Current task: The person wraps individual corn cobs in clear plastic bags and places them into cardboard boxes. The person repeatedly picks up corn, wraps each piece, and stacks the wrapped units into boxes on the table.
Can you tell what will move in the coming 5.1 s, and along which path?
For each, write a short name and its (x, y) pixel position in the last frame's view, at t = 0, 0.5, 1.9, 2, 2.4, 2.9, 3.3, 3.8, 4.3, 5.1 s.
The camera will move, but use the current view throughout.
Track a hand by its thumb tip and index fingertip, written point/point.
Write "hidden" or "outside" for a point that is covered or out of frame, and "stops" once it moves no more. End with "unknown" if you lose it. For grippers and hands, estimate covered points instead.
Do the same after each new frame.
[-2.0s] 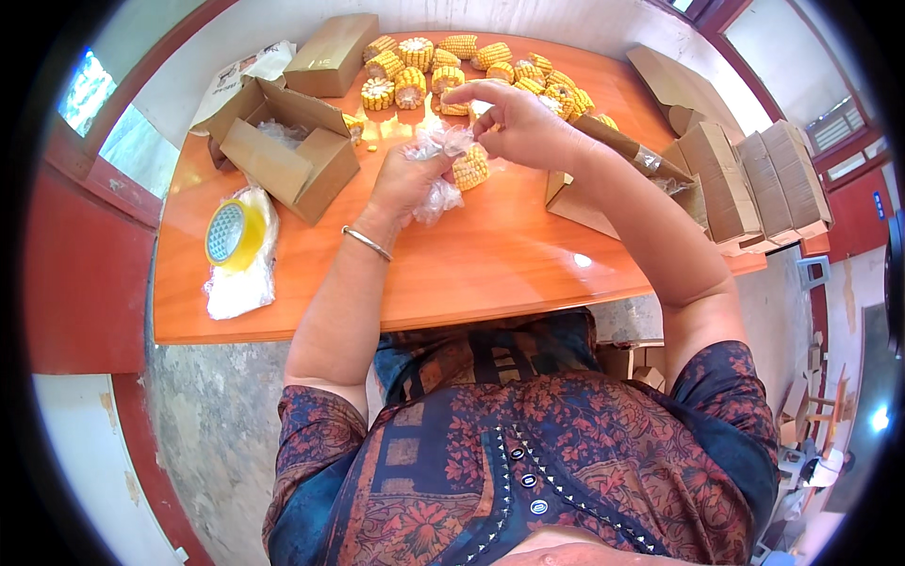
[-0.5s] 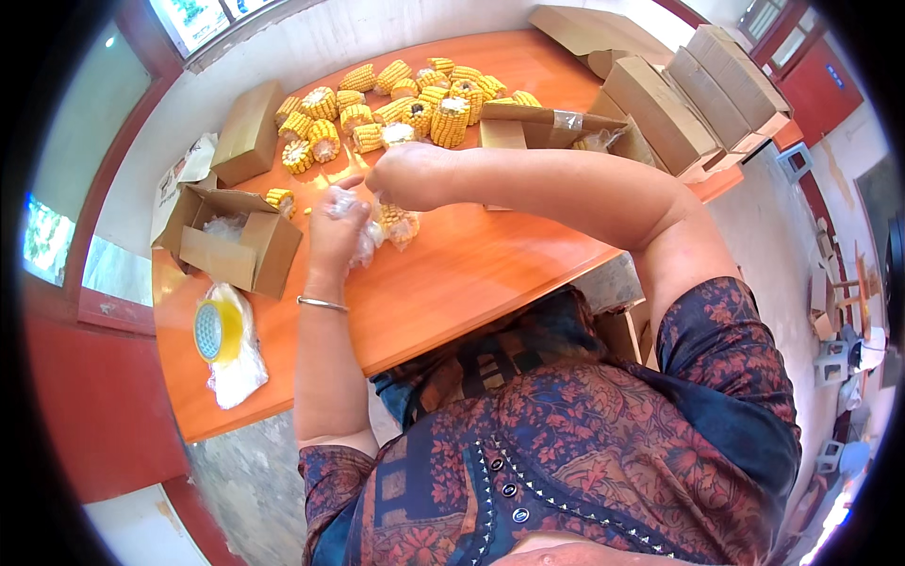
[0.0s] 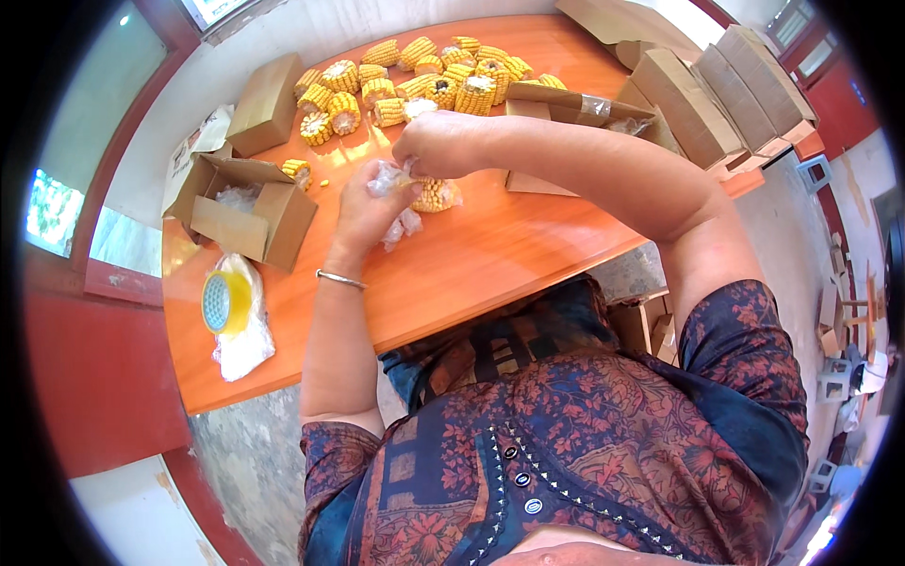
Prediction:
corn cob in clear plastic bag: (436, 195) (436, 196) (582, 106) (603, 118) (613, 142) (584, 160) (576, 170) (568, 159) (584, 169) (590, 172)
bunch of crumpled plastic bags: (396, 207) (400, 210) (405, 208) (434, 200) (524, 213) (524, 219) stops
open cardboard box of wrapped corn: (580, 136) (580, 136) (580, 136) (580, 136) (595, 153) (589, 152) (589, 150) (588, 149) (593, 152) (585, 149)
left hand: (415, 187)/(410, 174) (422, 188)/(416, 180) (419, 182)/(416, 158) (451, 176)/(448, 141) (532, 191)/(545, 174) (531, 205)/(546, 183) (526, 205)/(544, 182) (522, 202)/(544, 183) (517, 202)/(545, 180) (529, 202)/(547, 182)
right hand: (419, 174)/(414, 169) (413, 184)/(408, 172) (570, 102)/(573, 92) (588, 109)/(584, 110) (604, 149)/(606, 136) (592, 179)/(590, 155) (583, 178)/(570, 162) (577, 167)/(550, 150) (607, 181)/(607, 158) (617, 173)/(576, 172)

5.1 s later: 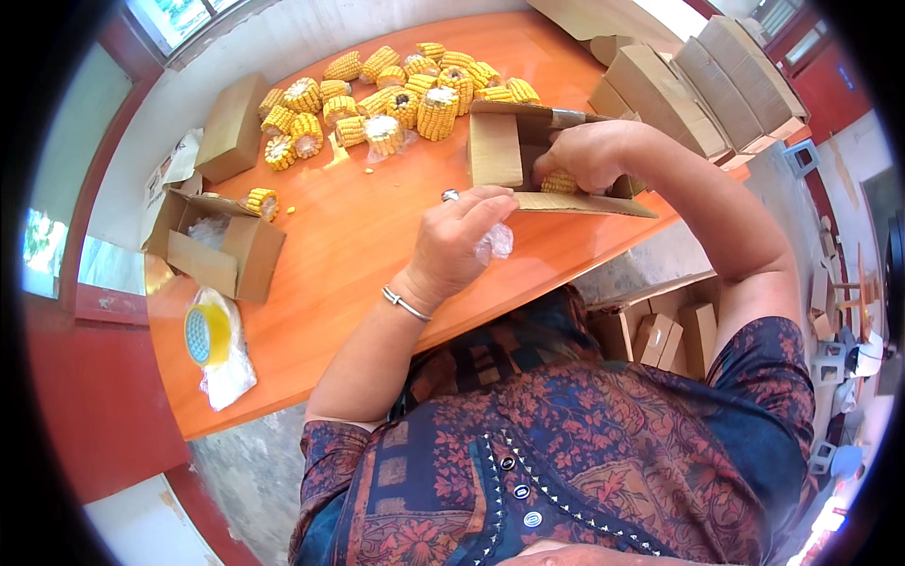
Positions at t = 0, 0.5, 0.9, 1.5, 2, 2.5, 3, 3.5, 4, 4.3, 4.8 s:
bunch of crumpled plastic bags: (495, 242) (500, 240) (469, 214) (327, 214) (327, 224) (314, 225) (327, 228) (314, 219) (272, 226) (318, 227) (281, 225)
clear plastic bag: hidden hidden hidden (340, 198) (349, 179) (353, 175) (361, 191) (358, 188) (361, 205) (366, 235) (340, 214)
left hand: (494, 223)/(511, 203) (491, 223)/(517, 201) (471, 192)/(479, 165) (318, 177)/(325, 175) (324, 185)/(334, 187) (312, 190)/(314, 188) (340, 196)/(339, 187) (315, 202)/(310, 185) (282, 193)/(284, 181) (332, 198)/(329, 188) (287, 191)/(284, 187)
right hand: (590, 183)/(547, 183) (584, 182)/(556, 182) (562, 164)/(544, 141) (349, 197)/(345, 189) (359, 169)/(358, 170) (374, 146)/(368, 144) (371, 158)/(370, 150) (370, 154)/(369, 146) (366, 161)/(362, 151) (351, 196)/(345, 172) (359, 178)/(356, 175)

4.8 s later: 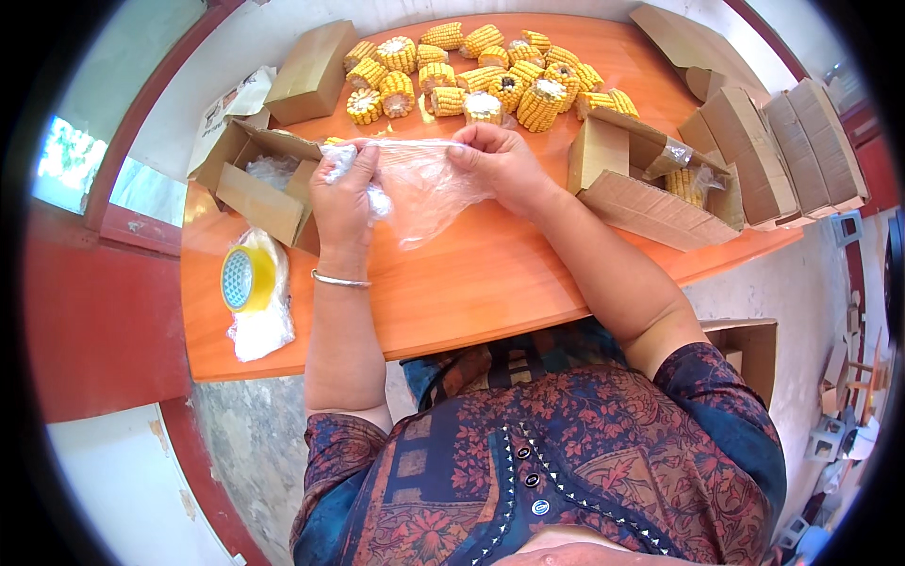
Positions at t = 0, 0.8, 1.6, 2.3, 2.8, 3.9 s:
bunch of crumpled plastic bags: (358, 183) (362, 182) (349, 187) (359, 186) (352, 179) (372, 164)
clear plastic bag: (424, 184) (429, 184) (434, 165) (423, 182) (415, 168) (421, 198)
right hand: (453, 152)/(449, 148) (447, 157)/(442, 152) (462, 130)/(461, 133) (445, 167)/(446, 150) (471, 144)/(451, 126) (453, 164)/(437, 145)

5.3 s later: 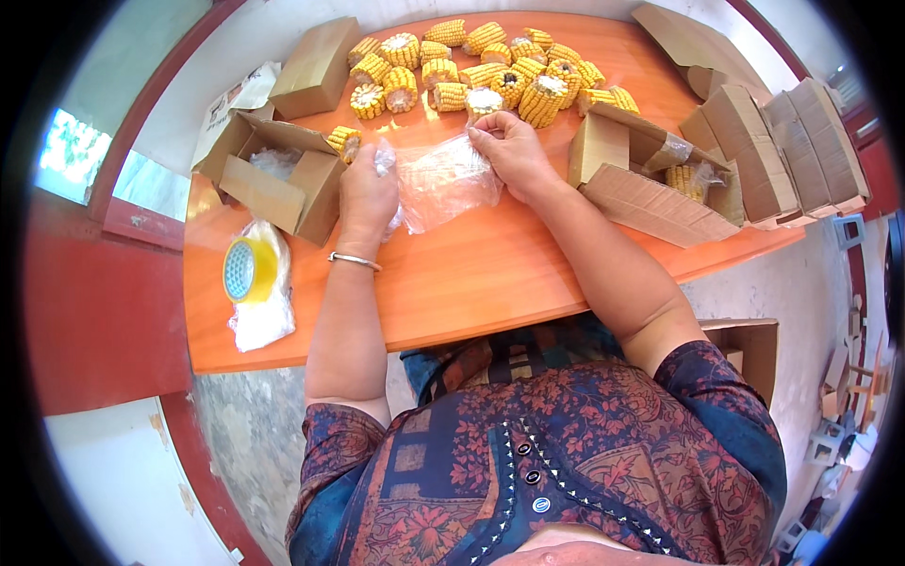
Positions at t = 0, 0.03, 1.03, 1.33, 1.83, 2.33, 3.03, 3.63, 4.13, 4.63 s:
bunch of crumpled plastic bags: (387, 173) (387, 174) (401, 181) (404, 177) (415, 179) (406, 171) (431, 172) (423, 171) stops
clear plastic bag: (445, 183) (445, 183) (443, 148) (437, 146) (430, 137) (430, 143) (456, 150) (448, 146) (424, 132) (434, 158)
short yellow corn cob piece: (344, 141) (344, 141) (344, 141) (344, 141) (344, 141) (344, 141) (344, 141) (377, 73) (450, 150) (447, 143)
left hand: (395, 158)/(385, 156) (396, 159)/(384, 158) (420, 163)/(411, 160) (419, 165)/(414, 155) (414, 179)/(420, 168) (408, 167)/(405, 164) (418, 175)/(431, 155) (420, 175)/(434, 155) (421, 170)/(419, 136) (416, 171)/(422, 136)
right hand: (469, 130)/(472, 131) (469, 131)/(472, 131) (479, 121)/(486, 124) (459, 151)/(462, 133) (462, 138)/(465, 141) (465, 139)/(467, 142) (376, 125)/(357, 94) (380, 93)/(394, 62) (453, 172)/(448, 135) (452, 164)/(450, 134)

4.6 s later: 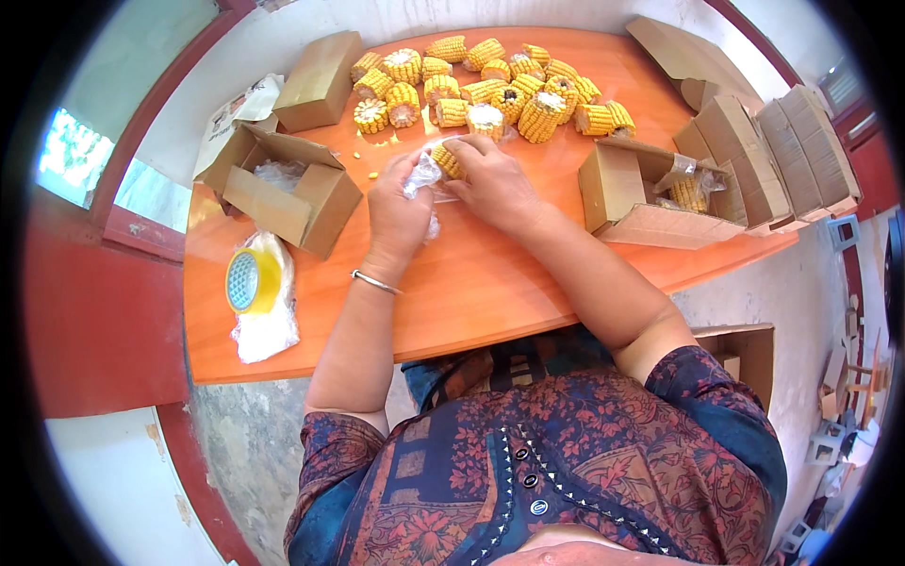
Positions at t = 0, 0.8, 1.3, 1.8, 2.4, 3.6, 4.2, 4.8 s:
bunch of crumpled plastic bags: (423, 185) (401, 180) (431, 179) (455, 166) (466, 155) (477, 151) (452, 184) (434, 208)
clear plastic bag: (437, 173) (440, 159) (465, 161) hidden hidden hidden hidden (452, 173)
left hand: (419, 186)/(425, 151) (411, 167)/(412, 143) (446, 175)/(448, 153) (453, 162)/(454, 144) (472, 163)/(471, 145) (483, 160)/(491, 141) (458, 192)/(463, 170) (469, 199)/(465, 171)
right hand: (454, 179)/(452, 149) (471, 164)/(471, 156) (489, 159)/(480, 150) (500, 147)/(494, 121) (501, 156)/(504, 120) (481, 165)/(484, 148) (479, 184)/(470, 168) (459, 178)/(451, 157)

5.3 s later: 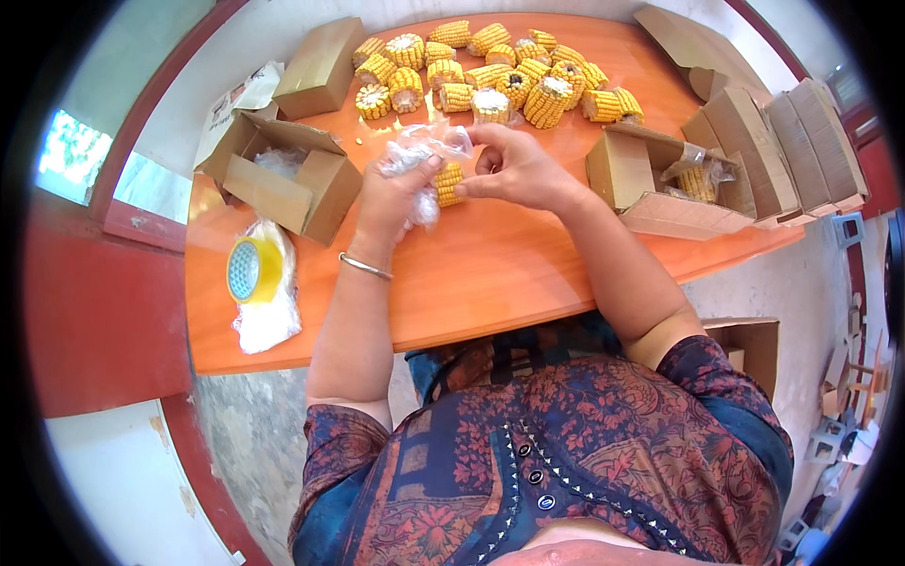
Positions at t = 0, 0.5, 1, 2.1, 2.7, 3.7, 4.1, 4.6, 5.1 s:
bunch of crumpled plastic bags: (414, 181) (415, 188) (411, 198) (401, 193) (611, 213) (622, 275) (626, 247) (463, 168) (418, 180)
clear plastic bag: (441, 153) (455, 168) (460, 169) (433, 159) (724, 169) (659, 178) (677, 181) (690, 179) (690, 179)
short yellow corn cob piece: (447, 184) (449, 202) (447, 184) (435, 169) (726, 178) (689, 182) (674, 185) (690, 183) (690, 183)
left hand: (438, 160)/(435, 155) (448, 174)/(442, 160) (422, 145)/(443, 158) (420, 158)/(415, 136) (633, 218)/(641, 193) (628, 254)/(653, 237) (633, 227)/(654, 206) (458, 116)/(483, 133) (418, 140)/(428, 148)
right hand: (464, 178)/(455, 142) (446, 188)/(438, 161) (469, 150)/(460, 141) (434, 195)/(439, 141) (726, 187)/(720, 151) (675, 191)/(663, 172) (699, 202)/(682, 178) (514, 162)/(520, 157) (466, 144)/(466, 135)

